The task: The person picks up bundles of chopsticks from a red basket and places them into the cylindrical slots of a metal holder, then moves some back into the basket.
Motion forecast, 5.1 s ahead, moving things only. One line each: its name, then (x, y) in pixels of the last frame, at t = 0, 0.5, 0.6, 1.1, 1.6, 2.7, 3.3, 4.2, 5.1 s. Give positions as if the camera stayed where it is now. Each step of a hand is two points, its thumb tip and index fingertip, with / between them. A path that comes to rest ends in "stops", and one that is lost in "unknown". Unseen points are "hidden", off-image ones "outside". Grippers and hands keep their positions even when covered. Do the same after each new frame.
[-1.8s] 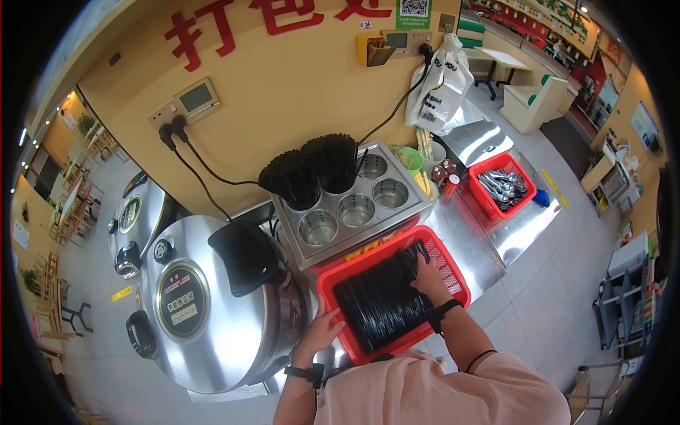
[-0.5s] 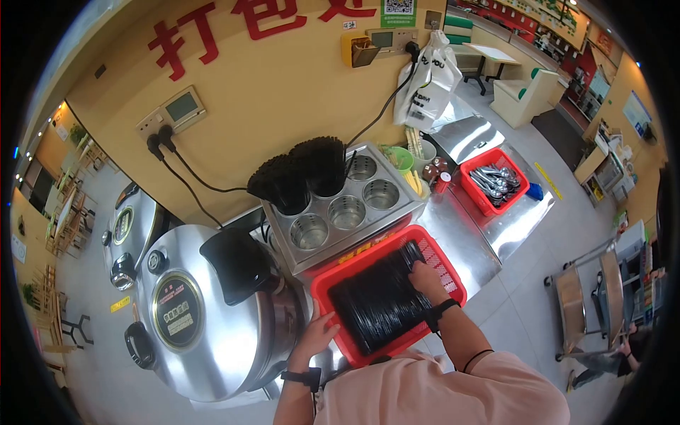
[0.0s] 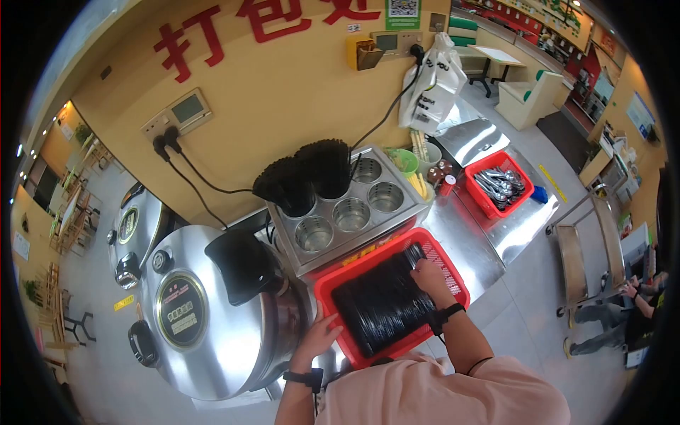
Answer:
bundle of black chopsticks: hidden hidden hidden (305, 180) (301, 186) (393, 244) (383, 298) hidden hidden
right hand: (413, 271)/(419, 269) (383, 216)/(386, 215) (360, 208)/(364, 203) (297, 194)/(313, 176) (296, 194)/(304, 184) (384, 249)/(385, 250) (369, 300)/(375, 286) (408, 340)/(406, 336) (386, 305)/(387, 301)

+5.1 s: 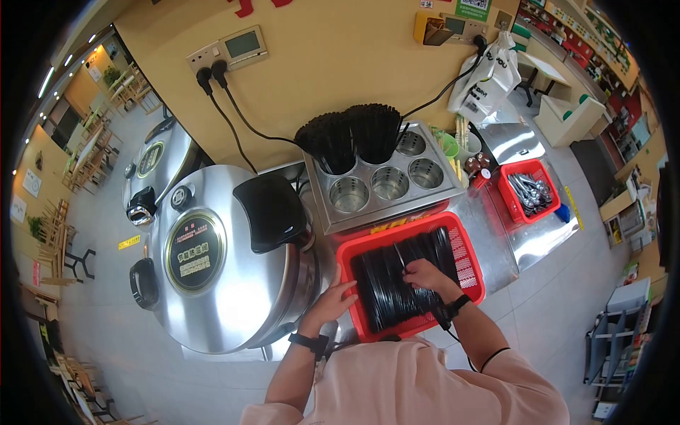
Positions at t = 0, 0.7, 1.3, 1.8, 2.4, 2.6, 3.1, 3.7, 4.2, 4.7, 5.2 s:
bundle of black chopsticks: hidden hidden hidden hidden hidden hidden hidden hidden hidden (385, 132) (398, 114)
right hand: (404, 282)/(406, 278) (404, 281)/(407, 272) (427, 269)/(441, 243) (423, 276)/(432, 247) (422, 273)/(437, 244) (423, 272)/(439, 242) (420, 271)/(435, 242) (415, 258)/(421, 239) (412, 157)/(417, 145) (376, 139)/(386, 134) (387, 111)/(391, 112)

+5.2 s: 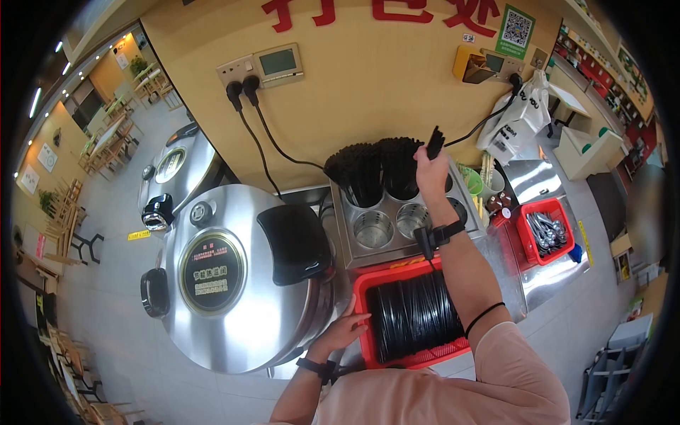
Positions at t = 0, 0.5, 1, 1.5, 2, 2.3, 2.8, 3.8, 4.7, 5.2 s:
bundle of black chopsticks: (430, 152) (465, 179) (486, 205) (442, 283) (421, 306) hidden hidden hidden hidden hidden
bundle of black chopsticks: hidden hidden hidden hidden hidden hidden hidden hidden (410, 162) (427, 155)
right hand: (420, 148)/(423, 149) (478, 162)/(479, 165) (510, 184)/(509, 189) (432, 281)/(433, 282) (415, 301)/(421, 287) (411, 313)/(416, 293) (407, 321)/(410, 299) (440, 287)/(448, 279) (399, 167)/(404, 158) (419, 150)/(420, 153)

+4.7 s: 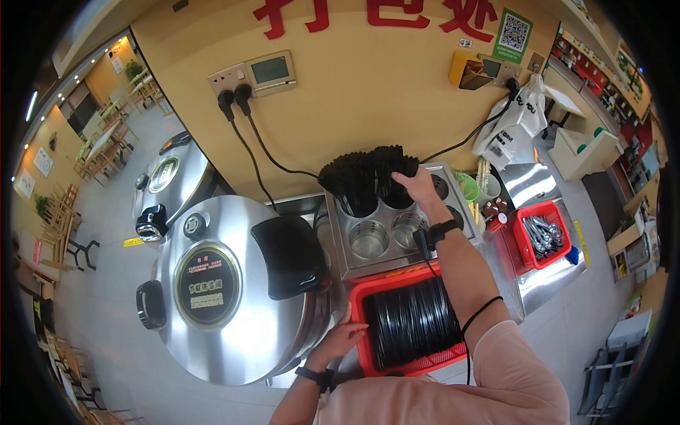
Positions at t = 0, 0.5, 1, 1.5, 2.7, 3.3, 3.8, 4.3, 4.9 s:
bundle of black chopsticks: (406, 170) (422, 163) (454, 175) (463, 239) (377, 326) (384, 325) hidden hidden hidden
right hand: (395, 175)/(399, 166) (415, 158)/(415, 161) (461, 154)/(459, 155) (479, 216)/(478, 215) (366, 313)/(366, 311) (379, 310)/(381, 305) (388, 312)/(391, 303) (383, 342)/(382, 334) (377, 346)/(376, 339)

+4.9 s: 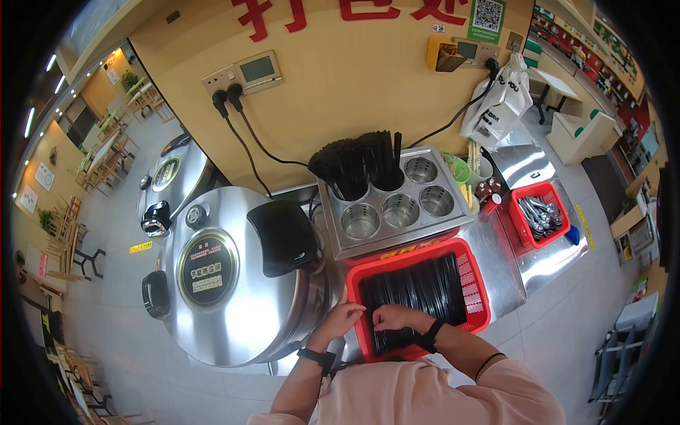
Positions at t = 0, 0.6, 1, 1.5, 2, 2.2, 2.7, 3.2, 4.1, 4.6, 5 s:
bundle of black chopsticks: hidden hidden (340, 176) (341, 175) (367, 150) (388, 153) (434, 231) (396, 301) (404, 306) hidden hidden
right hand: (375, 329)/(375, 322) (376, 217)/(379, 208) (332, 188)/(347, 170) (338, 181)/(348, 176) (357, 142)/(358, 146) (385, 136)/(385, 138) (437, 206)/(438, 209) (384, 287)/(383, 291) (393, 296)/(394, 291) (386, 287)/(385, 280) (390, 184)/(397, 170)

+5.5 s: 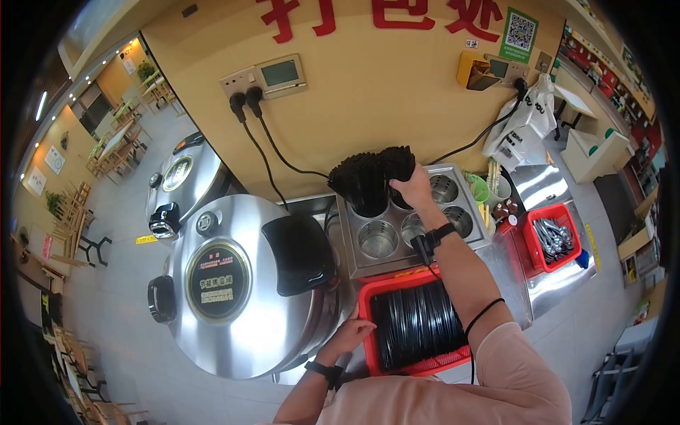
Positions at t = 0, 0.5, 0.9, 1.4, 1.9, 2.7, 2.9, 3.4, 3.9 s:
bundle of black chopsticks: (403, 170) (415, 169) (445, 162) (460, 182) (466, 187) (461, 308) (461, 309) (463, 309) hidden
right hand: (392, 181)/(414, 161) (407, 170)/(412, 169) (444, 148)/(445, 147) (472, 164)/(475, 163) (487, 172)/(489, 173) (451, 298)/(453, 296) (453, 294)/(460, 288) (463, 289)/(470, 284) (456, 309)/(459, 304)

